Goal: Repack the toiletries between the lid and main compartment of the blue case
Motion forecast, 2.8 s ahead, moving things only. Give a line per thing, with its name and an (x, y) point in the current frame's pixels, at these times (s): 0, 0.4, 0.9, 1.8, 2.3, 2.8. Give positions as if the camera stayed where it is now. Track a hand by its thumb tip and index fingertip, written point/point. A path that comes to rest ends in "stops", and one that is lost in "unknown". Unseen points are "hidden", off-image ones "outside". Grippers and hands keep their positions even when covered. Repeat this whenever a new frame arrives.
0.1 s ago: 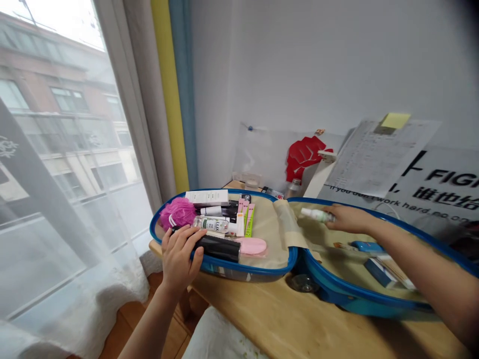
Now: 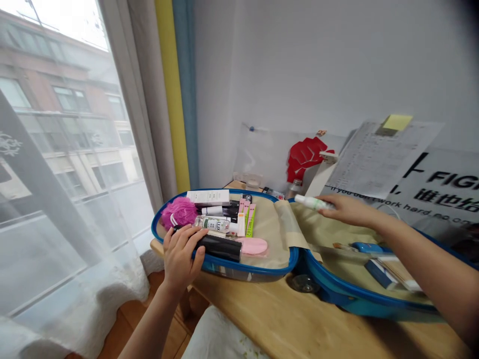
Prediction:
white bottle with green print: (314, 203) (217, 223) (206, 228) (208, 231) stops
small blue tube: (369, 248) (369, 248) (369, 248) (369, 248) (366, 246) (357, 214)
right hand: (317, 209)/(312, 201) (231, 232)/(218, 217) (219, 230)/(206, 226) (325, 211)/(314, 212) (370, 245)/(360, 244) (356, 217)/(354, 213)

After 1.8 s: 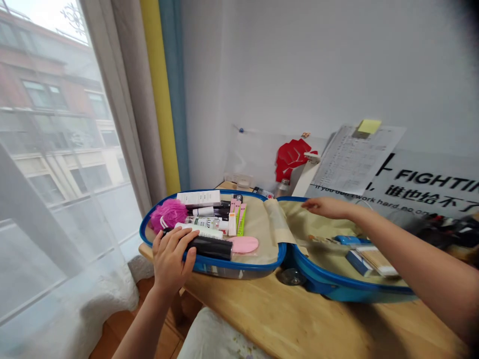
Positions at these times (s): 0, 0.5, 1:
small blue tube: (350, 240) (346, 238) (338, 209)
right hand: (310, 208)/(301, 209) (350, 238)/(342, 237) (338, 213)/(335, 209)

